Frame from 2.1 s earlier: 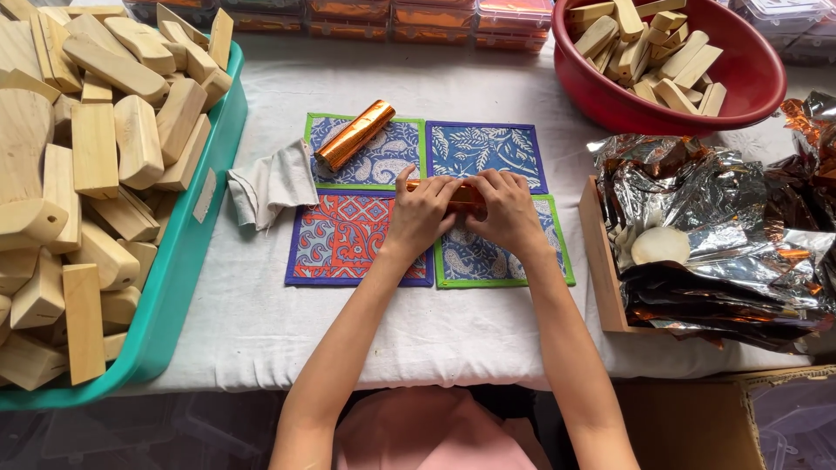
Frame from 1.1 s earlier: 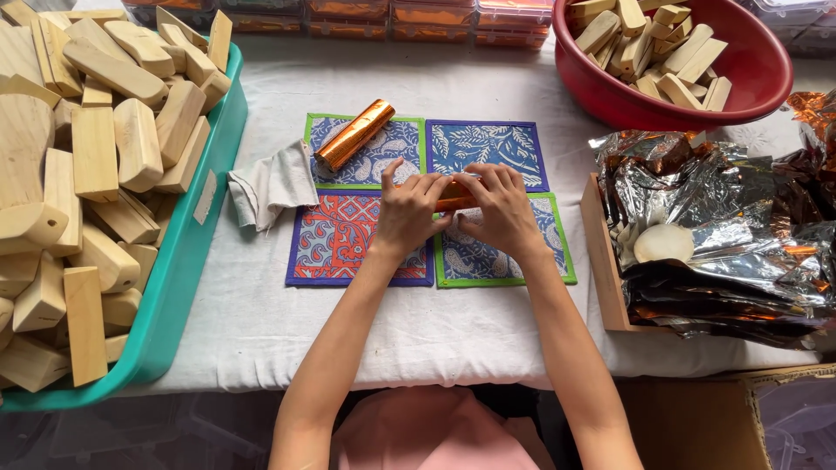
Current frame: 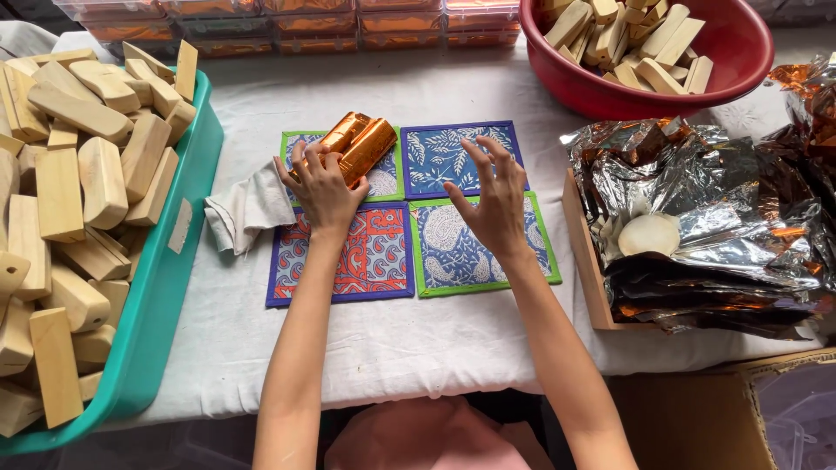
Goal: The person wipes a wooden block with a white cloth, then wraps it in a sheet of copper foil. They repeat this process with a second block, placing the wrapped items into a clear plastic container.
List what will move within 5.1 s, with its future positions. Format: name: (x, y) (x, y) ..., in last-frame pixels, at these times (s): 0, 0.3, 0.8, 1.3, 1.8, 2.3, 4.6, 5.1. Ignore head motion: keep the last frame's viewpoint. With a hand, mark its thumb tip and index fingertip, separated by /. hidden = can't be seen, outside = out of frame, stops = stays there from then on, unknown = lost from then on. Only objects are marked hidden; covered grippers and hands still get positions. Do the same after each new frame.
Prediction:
copper foil-wrapped block: (359, 155) (362, 146) (452, 168) (449, 166) (366, 151) (342, 152) (350, 157) (350, 157)
left hand: (364, 178)/(334, 159) (372, 171)/(343, 156) (440, 188)/(440, 178) (438, 191)/(437, 173) (277, 165)/(268, 149) (344, 189)/(320, 164) (456, 237)/(440, 193) (456, 237)/(440, 193)
right hand: (443, 186)/(465, 143) (436, 192)/(451, 153) (461, 178)/(445, 166) (452, 181)/(446, 164) (374, 166)/(362, 128) (349, 174)/(331, 144) unknown

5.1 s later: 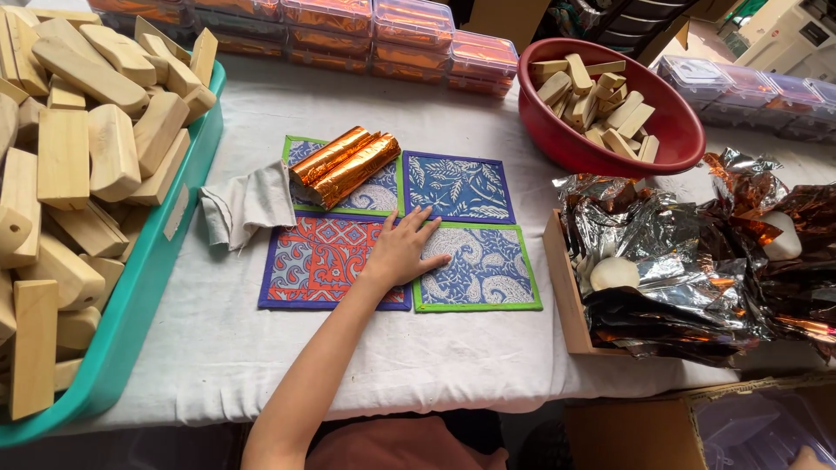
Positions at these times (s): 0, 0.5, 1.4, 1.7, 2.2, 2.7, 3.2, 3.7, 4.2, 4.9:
white cloth: (248, 204) (248, 204) (248, 204) (248, 204) (267, 163) (446, 215) (436, 246) (406, 238) (414, 257) (414, 252)
left hand: (450, 260)/(437, 217) (453, 258)/(439, 217) (399, 213)/(390, 206) (311, 195)/(282, 160) (265, 159)/(266, 152) (406, 194)/(417, 188) (396, 201)/(386, 178) (389, 207)/(391, 189) (390, 211)/(401, 196) (394, 212)/(406, 198)

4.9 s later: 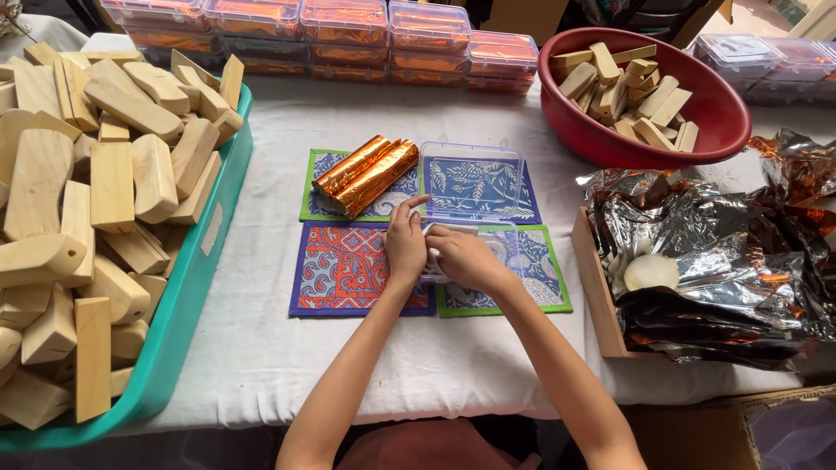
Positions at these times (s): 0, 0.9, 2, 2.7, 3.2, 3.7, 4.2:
white cloth: (435, 251) (477, 263) (471, 249) (435, 245) (454, 260) (450, 223) (272, 167)
left hand: (415, 212)/(426, 198) (410, 212)/(416, 195) (408, 206)/(407, 189) (409, 206)/(406, 190) (407, 207)/(405, 190) (440, 212)/(425, 187) (294, 183)/(295, 162)
right hand: (440, 259)/(430, 255) (495, 256)/(492, 256) (487, 241)/(477, 243) (443, 230)/(432, 228) (462, 261)/(450, 259) (452, 218)/(450, 210) (459, 203)/(456, 193)

